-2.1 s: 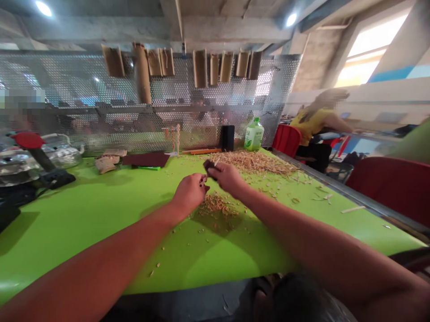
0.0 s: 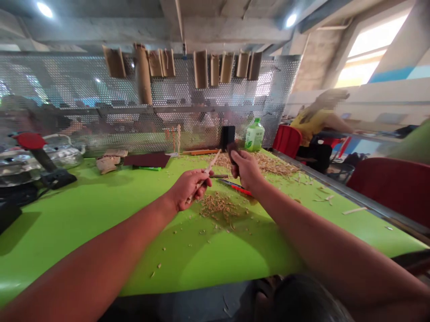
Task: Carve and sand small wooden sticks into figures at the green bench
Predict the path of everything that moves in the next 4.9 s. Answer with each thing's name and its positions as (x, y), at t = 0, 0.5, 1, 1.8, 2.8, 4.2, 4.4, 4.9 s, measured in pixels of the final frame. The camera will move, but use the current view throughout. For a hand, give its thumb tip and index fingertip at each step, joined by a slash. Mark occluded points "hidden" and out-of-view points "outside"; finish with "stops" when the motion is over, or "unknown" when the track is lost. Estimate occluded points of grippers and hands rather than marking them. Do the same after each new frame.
dark folded sandpaper: (232, 150) (232, 145) (223, 149) (208, 160) (210, 160) (209, 164) (217, 153) (214, 156)
left hand: (208, 177)/(213, 175) (208, 175)/(217, 166) (215, 176)/(219, 175) (214, 179)/(210, 181) (212, 177)/(210, 179) (210, 179)/(210, 176) (210, 179)/(208, 179) (214, 183)/(218, 175)
right hand: (229, 150)/(235, 159) (231, 148)/(234, 157) (222, 154)/(227, 162) (213, 164)/(220, 169) stops

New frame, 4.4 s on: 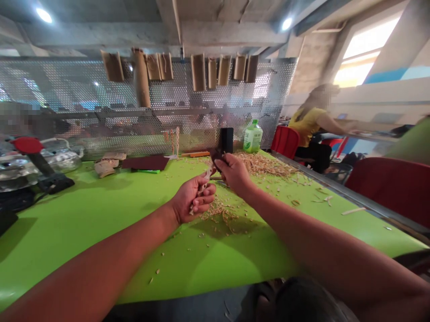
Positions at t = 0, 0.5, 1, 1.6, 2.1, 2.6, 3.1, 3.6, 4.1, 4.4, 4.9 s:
dark folded sandpaper: (216, 155) (213, 158) (208, 162) (207, 167) (210, 167) (225, 156) (241, 145) (218, 155) (211, 161) (233, 147) (222, 151)
left hand: (209, 181)/(207, 181) (213, 185)/(217, 177) (210, 189)/(211, 187) (208, 189)/(211, 190) (210, 190)/(214, 187) (210, 191)/(213, 189) (216, 186)/(218, 180) (219, 184)/(221, 179) (215, 184)/(217, 183) (212, 177)/(213, 186) (213, 181)/(214, 186)

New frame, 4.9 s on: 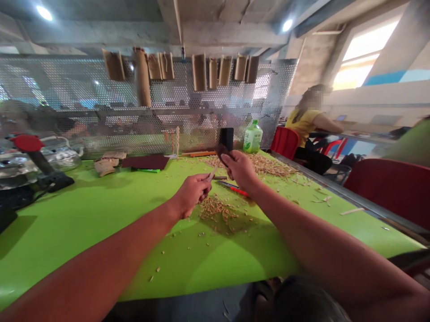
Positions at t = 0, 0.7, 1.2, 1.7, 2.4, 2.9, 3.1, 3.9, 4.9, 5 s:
dark folded sandpaper: (222, 152) (234, 147) (226, 151) (231, 152) (232, 143) (222, 153) (218, 158) (222, 155) (211, 162) (218, 157)
left hand: (213, 182)/(214, 186) (213, 177)/(218, 175) (215, 180)/(220, 180) (216, 179)/(222, 175) (219, 182)/(215, 184) (218, 182)/(214, 189) stops
right hand: (218, 161)/(226, 167) (233, 149)/(237, 157) (221, 156)/(228, 164) (229, 154)/(232, 154) (233, 146)/(237, 135) (221, 156)/(228, 159) (216, 162)/(225, 166) (216, 163)/(224, 166) (211, 167)/(219, 170) (213, 164)/(221, 168)

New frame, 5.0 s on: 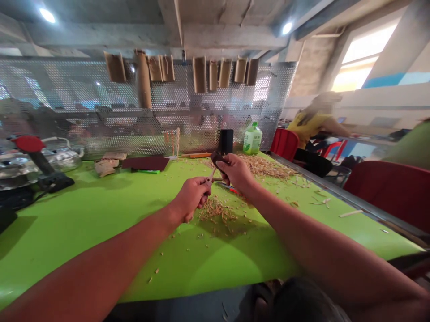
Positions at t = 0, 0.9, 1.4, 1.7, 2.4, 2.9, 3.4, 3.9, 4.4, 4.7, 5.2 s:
dark folded sandpaper: (217, 158) (238, 149) (223, 154) (218, 157) (203, 172) (205, 172) (210, 168) (218, 158) (218, 158) (210, 168) (213, 165)
thin carved wooden stick: (210, 179) (208, 173) (211, 179) (210, 178) (203, 183) (203, 184) (207, 182) stops
right hand: (212, 165)/(221, 169) (235, 148)/(240, 155) (222, 156)/(227, 162) (215, 164)/(221, 169) (210, 169)/(216, 174) (212, 168)/(218, 173) (213, 168)/(218, 174) (215, 165)/(221, 171) (215, 166)/(220, 171) stops

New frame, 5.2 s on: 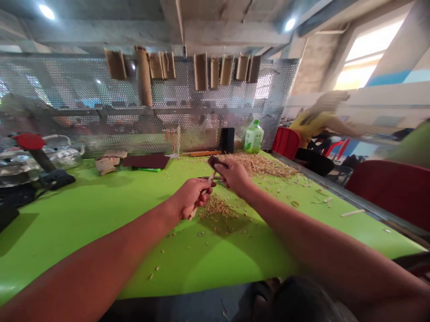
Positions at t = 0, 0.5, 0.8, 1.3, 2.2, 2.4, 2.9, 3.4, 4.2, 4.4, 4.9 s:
dark folded sandpaper: (214, 162) (229, 155) (232, 149) (224, 151) (208, 163) (241, 148) (226, 149) (221, 152) (205, 165) (206, 167) (211, 164)
thin carved wooden stick: (210, 181) (214, 179) (210, 171) (212, 174) (207, 177) (209, 172) (210, 173) (210, 174) (204, 177) stops
right hand: (215, 166)/(219, 171) (227, 158)/(230, 163) (234, 150)/(238, 156) (226, 154)/(231, 160) (217, 163)/(224, 168) (239, 148)/(244, 153) (228, 150)/(234, 158) (218, 161)/(224, 168) (211, 168)/(218, 173) (214, 165)/(220, 171) (214, 165)/(220, 171)

